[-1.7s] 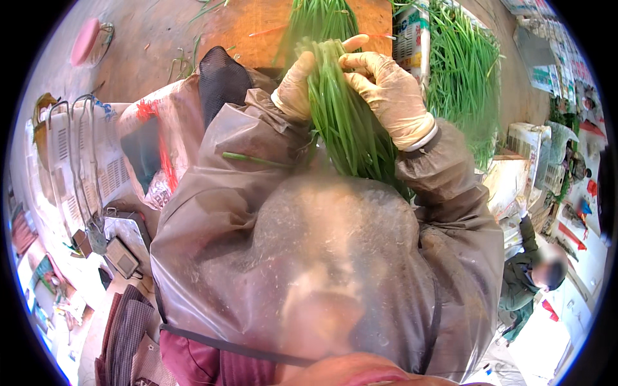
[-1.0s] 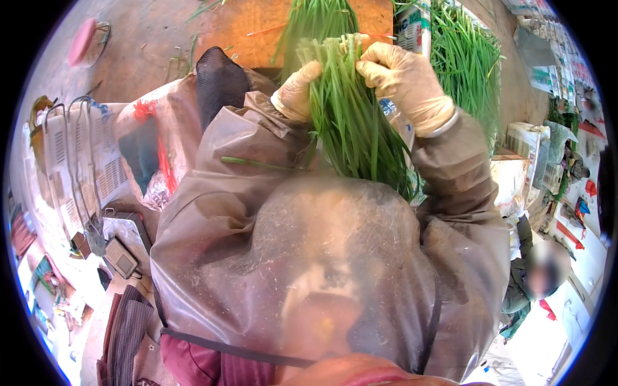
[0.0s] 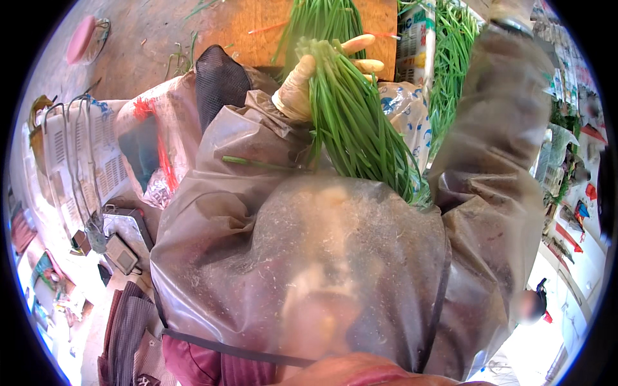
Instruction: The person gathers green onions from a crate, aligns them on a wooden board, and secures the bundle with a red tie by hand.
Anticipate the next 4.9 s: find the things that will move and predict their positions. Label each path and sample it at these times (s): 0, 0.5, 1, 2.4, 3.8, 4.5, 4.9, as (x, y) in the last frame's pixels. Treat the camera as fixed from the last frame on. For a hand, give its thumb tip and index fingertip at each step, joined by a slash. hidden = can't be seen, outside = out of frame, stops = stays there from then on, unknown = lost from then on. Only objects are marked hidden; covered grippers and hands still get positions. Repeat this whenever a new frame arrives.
bunch of green onions: (351, 114) (349, 118) (347, 108) (346, 122) (358, 108) (361, 144) (234, 21)
left hand: (300, 51)/(368, 44) (339, 80)/(358, 55) (324, 70)/(357, 39) (324, 50)/(350, 52) (331, 48)/(354, 40) (360, 98)/(371, 88) unknown

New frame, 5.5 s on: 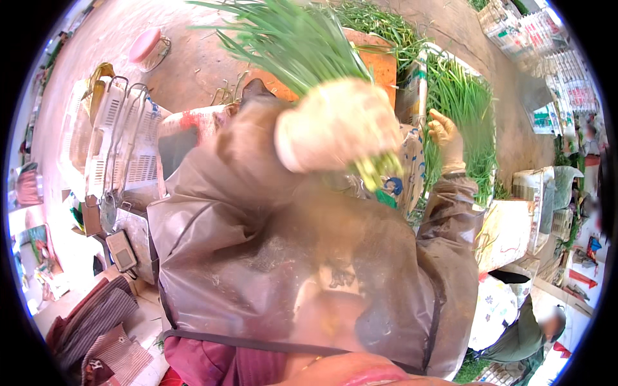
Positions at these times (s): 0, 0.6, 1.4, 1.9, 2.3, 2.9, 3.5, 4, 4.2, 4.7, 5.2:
bunch of green onions: (311, 66) (357, 118) (374, 79) (390, 78) (399, 75) (341, 72) (343, 77) (350, 74) stops
left hand: (379, 146)/(393, 139) (370, 140)/(378, 134) (325, 67)/(320, 67) (325, 15)/(321, 6) (358, 60)/(358, 54) (323, 68)/(306, 65) (338, 95)/(323, 68) (339, 86)/(313, 62) (340, 86)/(314, 63) (320, 86)/(303, 63) (334, 81)/(329, 55)
right hand: (436, 123)/(434, 114) (364, 185)/(373, 93) (367, 96)/(373, 87) (378, 94)/(384, 89) (381, 92)/(385, 88) (327, 77)/(357, 64) (354, 78)/(355, 74) (405, 27)/(403, 30) (361, 56)/(371, 51) (385, 59)/(394, 48) (459, 102)/(477, 103)

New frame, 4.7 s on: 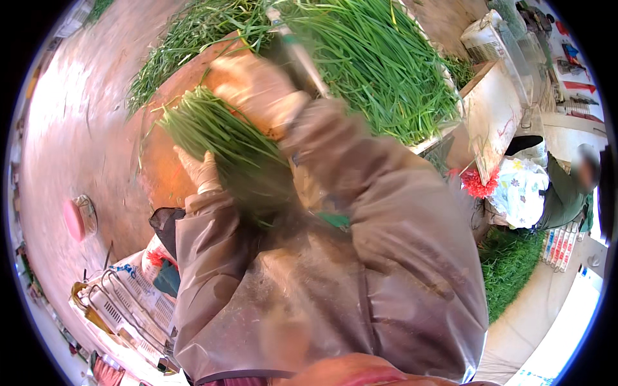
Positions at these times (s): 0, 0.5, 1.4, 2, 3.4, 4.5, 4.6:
bunch of green onions: hidden hidden (329, 43) (333, 30) (394, 44) (272, 143) (270, 141)
left hand: (208, 149)/(176, 144) (209, 153)/(180, 137) (295, 137)/(295, 116) (318, 36)/(303, 16) (367, 67)/(345, 25) (242, 125)/(257, 109) (239, 116)/(253, 103)
right hand: (226, 88)/(228, 60) (358, 28)/(378, 11) (324, 50)/(346, 17) (344, 62)/(368, 25) outside (288, 93)/(273, 91) (270, 151)/(268, 102)

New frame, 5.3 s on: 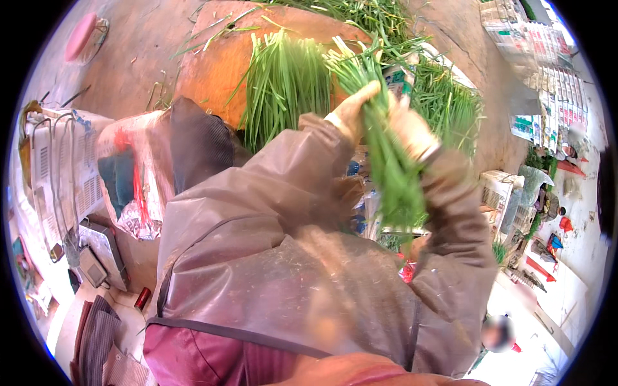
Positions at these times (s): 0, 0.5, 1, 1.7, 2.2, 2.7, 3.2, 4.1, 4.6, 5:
bunch of green onions: (382, 130) (344, 147) (333, 152) (326, 136) (327, 141) (312, 143) (306, 154) (292, 126) (275, 135) (267, 120)
left hand: (373, 87)/(386, 93) (355, 166)/(358, 136) (332, 175)/(347, 148) (325, 167)/(344, 138) (320, 171)/(341, 145) (299, 168)/(325, 140) (292, 180)/(320, 156) (287, 152)/(319, 97) (265, 146)/(302, 106) (257, 140)/(277, 141)
right hand: (380, 118)/(383, 105) (366, 110)/(383, 104) (397, 95)/(392, 108) (361, 81)/(372, 80) (489, 7)/(491, 7) (578, 128)/(571, 115) (351, 111)/(345, 95) (391, 69)/(372, 64) (318, 75)/(303, 76) (392, 7)/outside

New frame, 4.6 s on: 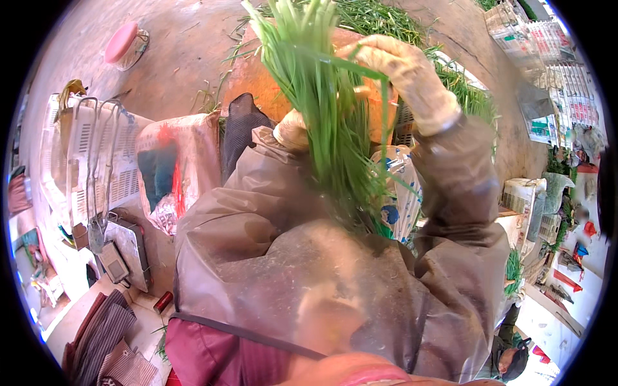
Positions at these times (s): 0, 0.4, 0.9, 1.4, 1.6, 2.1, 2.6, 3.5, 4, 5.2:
bunch of green onions: (326, 106) (317, 100) (346, 107) (350, 113) (356, 109) (347, 116) (351, 120) (345, 138) (371, 166) (348, 170)
left hand: (319, 111)/(346, 86) (309, 114)/(325, 118) (339, 125)/(353, 113) (350, 136)/(365, 122) (349, 135)/(368, 122) (339, 138)/(355, 127) (350, 133)/(362, 118) (336, 165)/(365, 145) (360, 200)/(375, 183) (344, 193)/(362, 172)
right hand: (360, 53)/(347, 59) (403, 16)/outside (397, 16)/(378, 31) (374, 35)/(373, 39) (432, 2)/(426, 3) (446, 23)/(432, 24) (398, 59)/(398, 55) (389, 99)/(384, 101) (423, 105)/(406, 87) (418, 68)/(422, 64)

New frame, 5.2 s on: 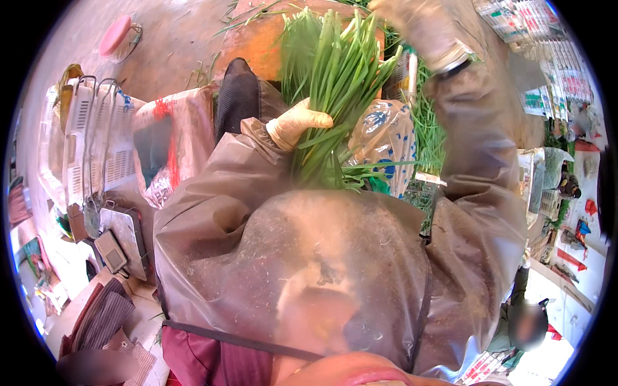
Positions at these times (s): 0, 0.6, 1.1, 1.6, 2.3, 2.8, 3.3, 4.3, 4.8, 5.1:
bunch of green onions: (335, 101) (318, 80) (320, 80) (319, 80) (390, 91) (351, 101) (357, 104) (263, 39) (317, 69) (329, 90)
left hand: (332, 120)/(350, 108) (310, 93)/(339, 91) (321, 92)/(339, 90) (314, 102)/(336, 93) (327, 55)/(316, 31) (329, 50)/(358, 47) (329, 56)/(346, 50) outside outside (283, 24)/(293, 27)
right hand: (390, 8)/(393, 6) (341, 8)/(333, 7) (333, 32)/(341, 30) (422, 3)/outside (375, 92)/(389, 66) (351, 20)/outside (316, 47)/(297, 40) (458, 83)/(450, 74) (379, 121)/(380, 100) (343, 107)/(343, 87)

